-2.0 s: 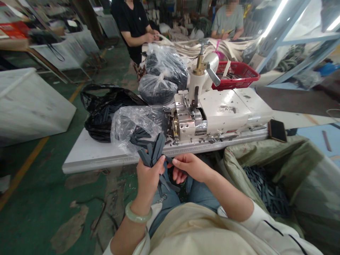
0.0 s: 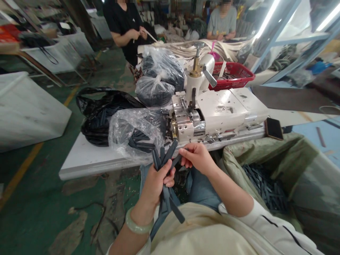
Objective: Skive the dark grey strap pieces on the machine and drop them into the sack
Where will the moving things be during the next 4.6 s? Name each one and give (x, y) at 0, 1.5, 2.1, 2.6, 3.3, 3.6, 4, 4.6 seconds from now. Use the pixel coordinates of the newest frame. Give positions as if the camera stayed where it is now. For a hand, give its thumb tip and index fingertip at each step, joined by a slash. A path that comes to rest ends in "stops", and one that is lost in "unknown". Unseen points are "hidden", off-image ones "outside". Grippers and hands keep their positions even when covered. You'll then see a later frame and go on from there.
bundle of dark grey strap pieces: (164, 177) (149, 165) (155, 165) (170, 175) (166, 175) (169, 175) (161, 172) (151, 166)
dark grey strap piece: (176, 160) (192, 123) (264, 154) hidden hidden hidden hidden hidden
dark grey strap piece: hidden hidden hidden (177, 156) (176, 154) (177, 157) (180, 152) (189, 141)
left hand: (173, 160)/(173, 161) (161, 158)/(158, 154) (166, 157)/(164, 155) (183, 165)/(180, 162) (179, 163)/(177, 161) (182, 164)/(178, 164) (174, 161)/(172, 162) (164, 158)/(163, 156)
right hand: (178, 149)/(180, 158) (194, 124)/(196, 131) (275, 152)/(261, 149) (181, 147)/(177, 144) (185, 149)/(183, 145) (178, 153)/(176, 155) (188, 141)/(187, 147) (186, 134)/(185, 141)

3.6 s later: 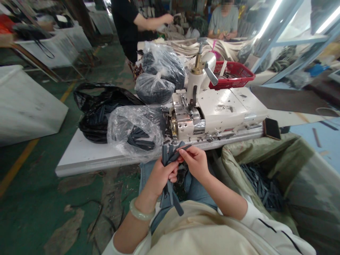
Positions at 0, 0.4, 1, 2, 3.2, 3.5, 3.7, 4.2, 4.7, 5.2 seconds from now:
bundle of dark grey strap pieces: (169, 171) (162, 168) (151, 163) (157, 165) (156, 168) (155, 166) (155, 164) (155, 162) (147, 159) (152, 161)
dark grey strap piece: (177, 154) (180, 149) (189, 138) (261, 154) hidden hidden hidden hidden hidden hidden
dark grey strap piece: hidden hidden hidden hidden (177, 152) (180, 162) (181, 161) (172, 156) (191, 119) (240, 144)
left hand: (182, 161)/(178, 161) (175, 158)/(173, 159) (164, 154)/(163, 153) (169, 156)/(169, 154) (167, 156)/(166, 154) (165, 154)/(167, 152) (165, 155)/(165, 154) (166, 153)/(165, 153) (160, 152)/(158, 153) (162, 153)/(162, 153)
right hand: (178, 150)/(177, 152) (189, 139)/(188, 145) (187, 131)/(185, 138) (262, 151)/(268, 155) (188, 148)/(183, 149) (186, 167)/(184, 163) (186, 175)/(184, 157) (178, 158)/(177, 157) (191, 120)/(193, 127) (252, 136)/(242, 139)

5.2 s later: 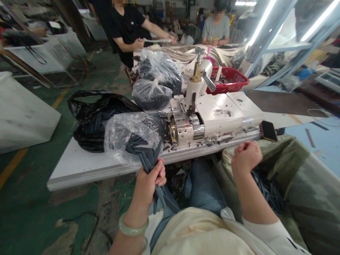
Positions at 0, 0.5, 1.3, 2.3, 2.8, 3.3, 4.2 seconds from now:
bundle of dark grey strap pieces: (153, 171) (177, 179) (166, 182) (156, 173) (179, 168) (161, 173) (162, 186)
dark grey strap piece: hidden hidden hidden hidden hidden (179, 159) (186, 170)
left hand: (164, 162)/(163, 162) (191, 168)/(188, 170) (179, 167)/(177, 171) (168, 160)/(169, 163) (192, 178)/(189, 178) (172, 177)/(174, 176) (178, 171)/(171, 175)
right hand: (251, 140)/(242, 144) (196, 158)/(190, 156) (186, 150)/(185, 154) unknown

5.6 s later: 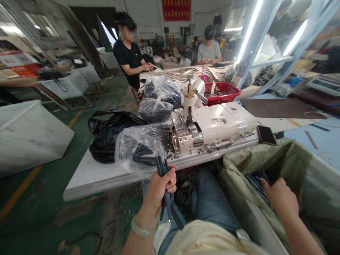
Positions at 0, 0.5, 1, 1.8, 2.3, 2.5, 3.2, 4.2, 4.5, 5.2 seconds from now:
bundle of dark grey strap pieces: (165, 183) (177, 195) (169, 185) (168, 181) (166, 177) (167, 177) (164, 175) hidden hidden (181, 172)
dark grey strap piece: hidden hidden (188, 160) (188, 167) (186, 174) (188, 174) (191, 134) hidden hidden hidden
left hand: (176, 168)/(176, 168) (191, 180)/(184, 188) (179, 169)/(179, 169) (177, 165)/(178, 172) (177, 166)/(173, 170) (178, 166)/(174, 173) (175, 163)/(173, 168) unknown
right hand: (261, 175)/(268, 178) (171, 170)/(174, 169) (197, 148)/(201, 155) (196, 165)/(193, 165) (194, 168)/(187, 166) (193, 155)/(182, 170) (191, 134)/(193, 140) (224, 165)/(218, 164) (176, 170)/(178, 172) unknown

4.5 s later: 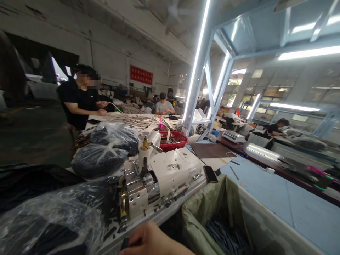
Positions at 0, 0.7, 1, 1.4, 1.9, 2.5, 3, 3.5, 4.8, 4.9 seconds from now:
dark grey strap piece: hidden hidden (138, 241) (134, 251) (139, 234) (146, 188) (174, 184) hidden hidden hidden

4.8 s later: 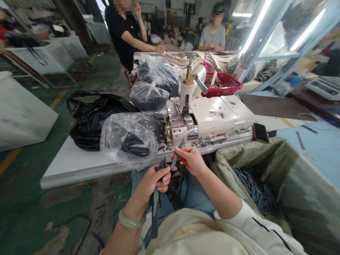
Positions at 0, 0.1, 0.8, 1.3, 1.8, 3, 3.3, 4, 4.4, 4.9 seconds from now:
bundle of dark grey strap pieces: (158, 188) (158, 187) (157, 185) (156, 184) (169, 185) (158, 196) (160, 196) (159, 196) (161, 192) (164, 177)
dark grey strap piece: (177, 155) (177, 155) (185, 132) (195, 126) hidden hidden hidden hidden hidden hidden
dark grey strap piece: hidden hidden hidden hidden hidden (179, 164) (180, 163) (181, 163) (181, 159) (174, 157)
left hand: (172, 167)/(174, 170) (172, 168)/(174, 170) (171, 167)/(172, 169) (169, 166)/(171, 168) (184, 169)/(185, 172) (176, 173)/(174, 177) (177, 171)/(174, 176) (177, 173)/(176, 175) (178, 171)/(174, 173) (175, 170)/(175, 174)
right hand: (175, 149)/(174, 154) (175, 149)/(174, 154) (184, 130)/(183, 137) (196, 123)/(196, 130) (225, 161)/(221, 161) (186, 150)/(182, 154) (184, 156)/(181, 157) (185, 151)/(187, 156) (184, 151)/(184, 155) (172, 153)/(177, 161)

